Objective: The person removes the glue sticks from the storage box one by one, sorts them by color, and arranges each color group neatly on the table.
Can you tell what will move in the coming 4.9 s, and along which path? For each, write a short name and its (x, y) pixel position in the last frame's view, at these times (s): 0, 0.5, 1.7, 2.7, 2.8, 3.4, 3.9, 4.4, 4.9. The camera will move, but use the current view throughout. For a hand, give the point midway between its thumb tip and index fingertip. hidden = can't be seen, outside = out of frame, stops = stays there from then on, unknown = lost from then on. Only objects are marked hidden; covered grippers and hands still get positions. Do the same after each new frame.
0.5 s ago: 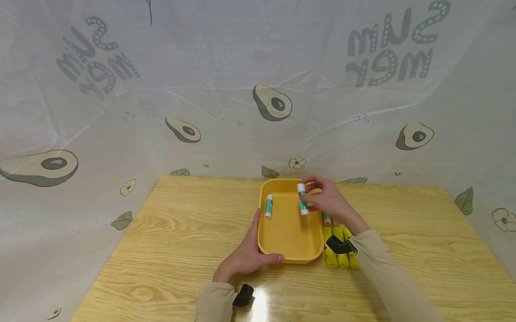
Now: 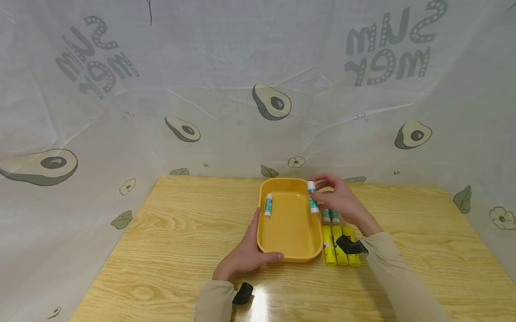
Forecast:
green and white glue stick: (313, 197) (329, 201) (346, 210) stops
right hand: (315, 188) (330, 191) (347, 200) (345, 203) stops

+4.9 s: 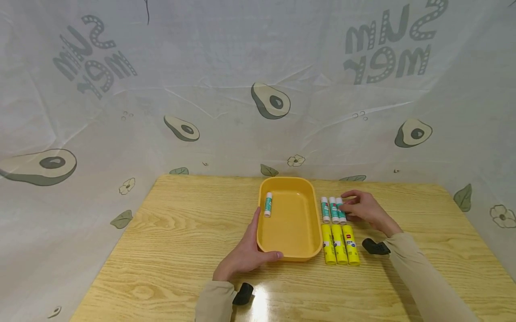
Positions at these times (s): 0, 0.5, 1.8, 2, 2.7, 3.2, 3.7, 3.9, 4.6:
right hand: (344, 202) (347, 200) (332, 187) (328, 185) (310, 184) (297, 185) (286, 186) (282, 188) (274, 193)

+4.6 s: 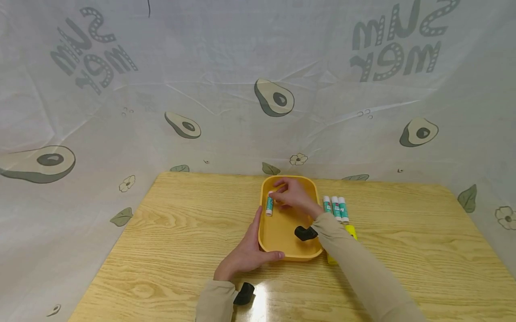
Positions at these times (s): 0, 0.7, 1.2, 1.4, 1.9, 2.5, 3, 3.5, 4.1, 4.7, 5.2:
green and white glue stick: (269, 204) (270, 203) (272, 203) (273, 203) (272, 204) (275, 206) (278, 208) (279, 206) (281, 203) (286, 200) (296, 200)
right hand: (276, 192) (275, 197) (276, 198) (276, 198) (277, 198) (279, 199) (278, 201) (280, 199) (281, 194) (287, 192) (296, 190)

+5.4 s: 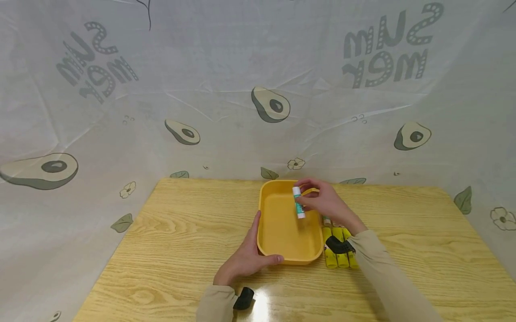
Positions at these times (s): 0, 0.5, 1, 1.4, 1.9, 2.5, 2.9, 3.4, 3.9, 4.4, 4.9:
green and white glue stick: (299, 202) (314, 203) (328, 206) (337, 207) (345, 209) (350, 209) stops
right hand: (300, 193) (315, 194) (330, 196) (340, 197) (347, 197) (351, 199) (352, 200) stops

